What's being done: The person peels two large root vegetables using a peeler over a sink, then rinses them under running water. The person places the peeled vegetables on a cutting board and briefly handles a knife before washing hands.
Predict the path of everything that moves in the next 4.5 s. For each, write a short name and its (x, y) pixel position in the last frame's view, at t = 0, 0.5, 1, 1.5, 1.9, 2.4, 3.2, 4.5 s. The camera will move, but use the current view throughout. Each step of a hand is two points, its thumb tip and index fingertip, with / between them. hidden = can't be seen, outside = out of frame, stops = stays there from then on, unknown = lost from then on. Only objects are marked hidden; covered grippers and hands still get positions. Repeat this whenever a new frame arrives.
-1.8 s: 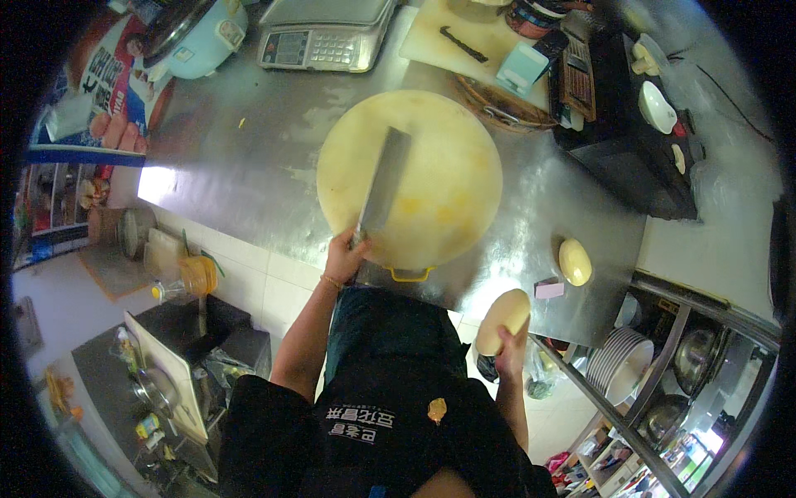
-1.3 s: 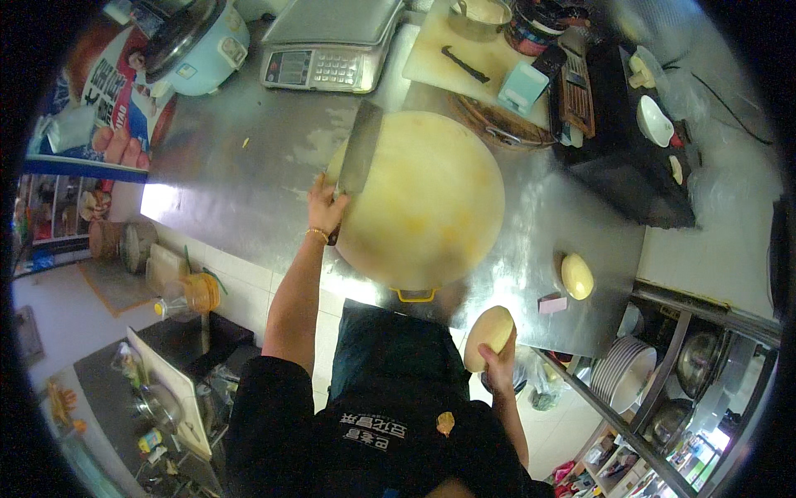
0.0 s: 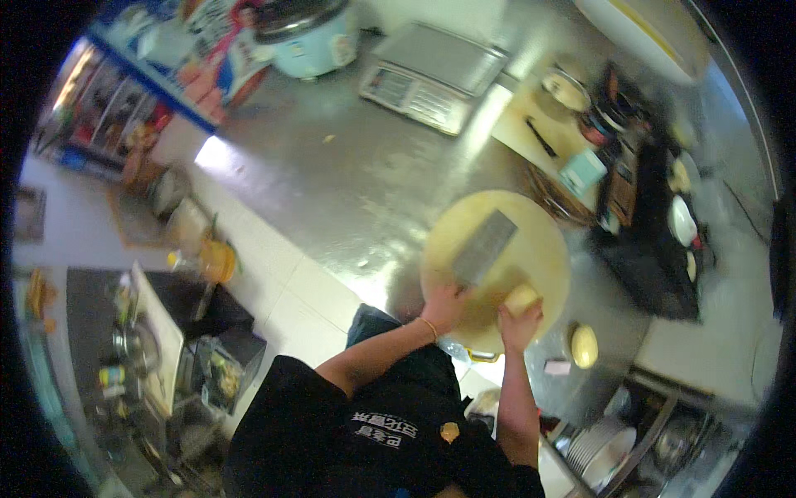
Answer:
steel cleaver: (483, 250) (473, 275) hidden hidden hidden hidden hidden hidden
large peeled potato: (521, 300) (514, 325) hidden hidden hidden hidden hidden hidden
dark maroon dishcloth: hidden hidden hidden hidden (119, 391) (119, 391) (123, 400) (133, 418)
left hand: (462, 305)/(471, 285) (349, 336)/(340, 328) (303, 441)/(311, 442) (283, 462)/(287, 459) (295, 478)/(301, 476) (225, 488)/(227, 486) (214, 480)/(217, 479) (129, 418)/(128, 416)
right hand: (502, 309)/(543, 298) (470, 325)/(477, 311) (270, 360)/(278, 362) (195, 379)/(196, 374) (166, 420)/(171, 417) (152, 434)/(150, 429) (121, 401)/(119, 398) (133, 408)/(128, 398)

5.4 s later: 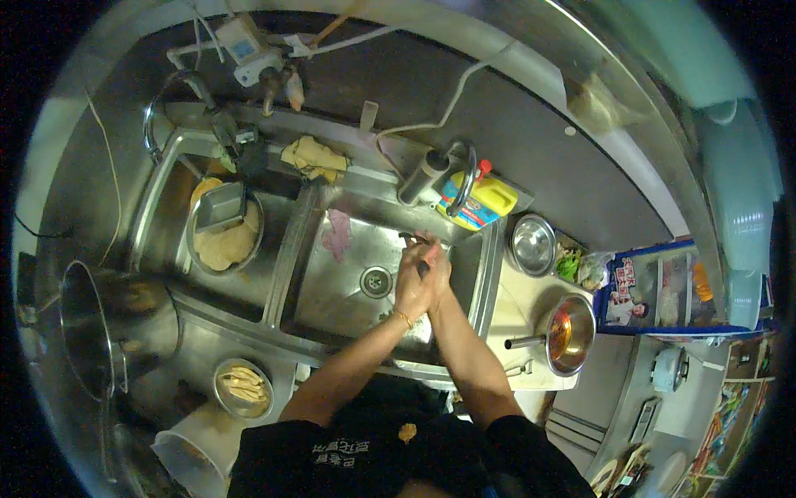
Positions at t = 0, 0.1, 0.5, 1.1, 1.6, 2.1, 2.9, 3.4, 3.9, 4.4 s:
dark maroon dishcloth: (423, 263) (423, 265) (413, 263) (423, 260) (418, 270) (422, 262) (432, 264) (446, 279) (422, 261) (439, 251)
left hand: (433, 250)/(433, 238) (434, 246)/(432, 235) (426, 251)/(415, 249) (426, 259)/(422, 251) (427, 256)/(426, 242) (429, 252)/(429, 232) (430, 241)/(422, 234) (460, 265)/(450, 262) (443, 242)/(432, 243) (455, 254)/(444, 256)
right hand: (429, 239)/(420, 230) (429, 241)/(417, 234) (424, 249)/(410, 244) (434, 242)/(413, 240) (425, 241)/(412, 236) (432, 229)/(418, 221) (451, 242)/(454, 233) (441, 236)/(424, 236) (431, 238)/(420, 238) (439, 233)/(431, 234)

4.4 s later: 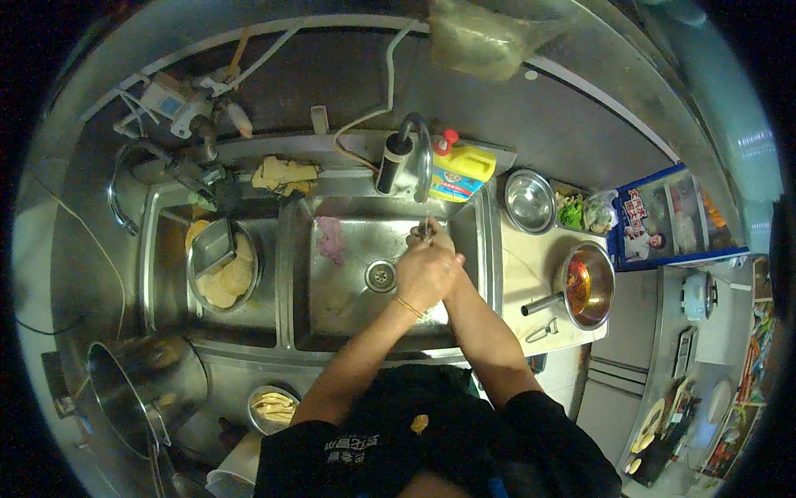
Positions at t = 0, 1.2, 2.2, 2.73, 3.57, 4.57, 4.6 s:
dark maroon dishcloth: (425, 237) (386, 290) hidden hidden (421, 228) (424, 214) (423, 216)
left hand: (440, 236)/(431, 240) (359, 287)/(376, 284) (414, 205)/(411, 199) (416, 201)/(414, 192) (393, 201)/(398, 209) (437, 216)/(430, 219) (442, 216)/(432, 218)
right hand: (421, 217)/(412, 221) (412, 236)/(423, 219) (421, 196)/(401, 193) (425, 197)/(410, 197) (438, 211)/(426, 212) (419, 203)/(402, 207) (420, 203)/(403, 208)

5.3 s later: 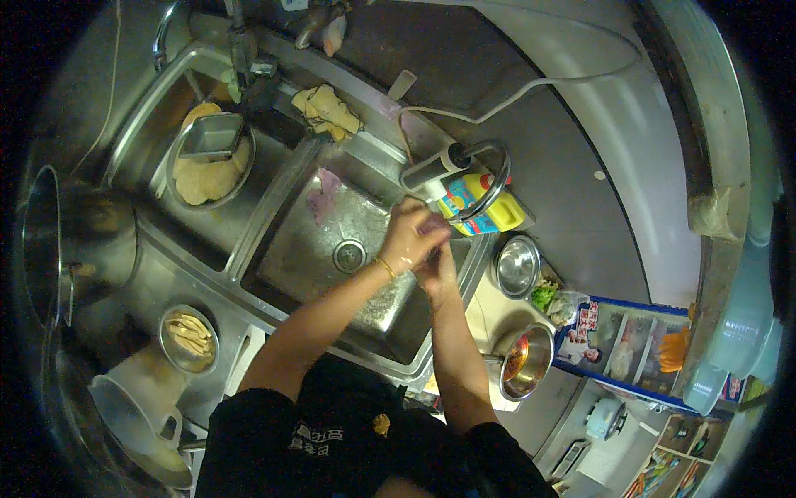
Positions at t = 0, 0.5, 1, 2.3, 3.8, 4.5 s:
dark maroon dishcloth: (433, 232) (445, 252) (421, 253) (426, 241) (421, 243) (421, 230)
left hand: (442, 238)/(437, 229) (462, 243)/(449, 240) (439, 217)/(427, 220) (400, 238)/(401, 210) (446, 279)/(447, 271) (436, 233)/(422, 228)
right hand: (443, 233)/(428, 227) (438, 215)/(416, 211) (440, 217)/(421, 216) (469, 234)/(467, 237) (438, 233)/(418, 223) (434, 213)/(427, 215)

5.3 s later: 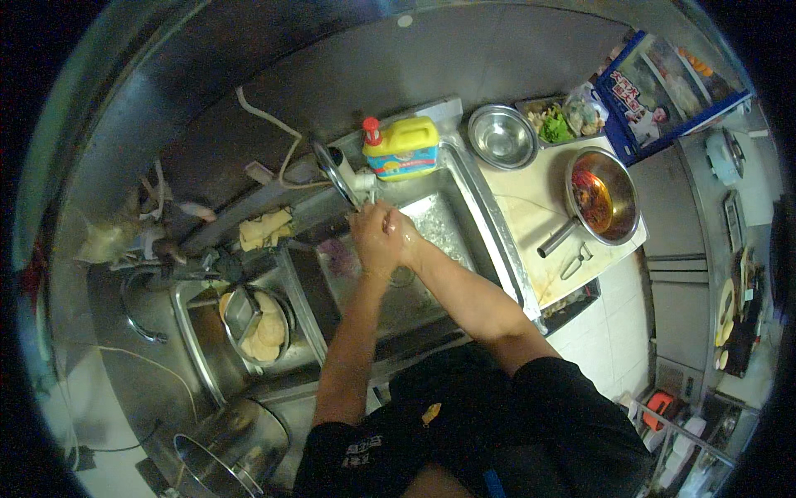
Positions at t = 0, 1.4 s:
dark maroon dishcloth: (386, 225) (393, 207)
left hand: (399, 213)/(392, 217) (382, 212)/(378, 213)
right hand: (380, 198)/(374, 211) (382, 190)/(367, 196)

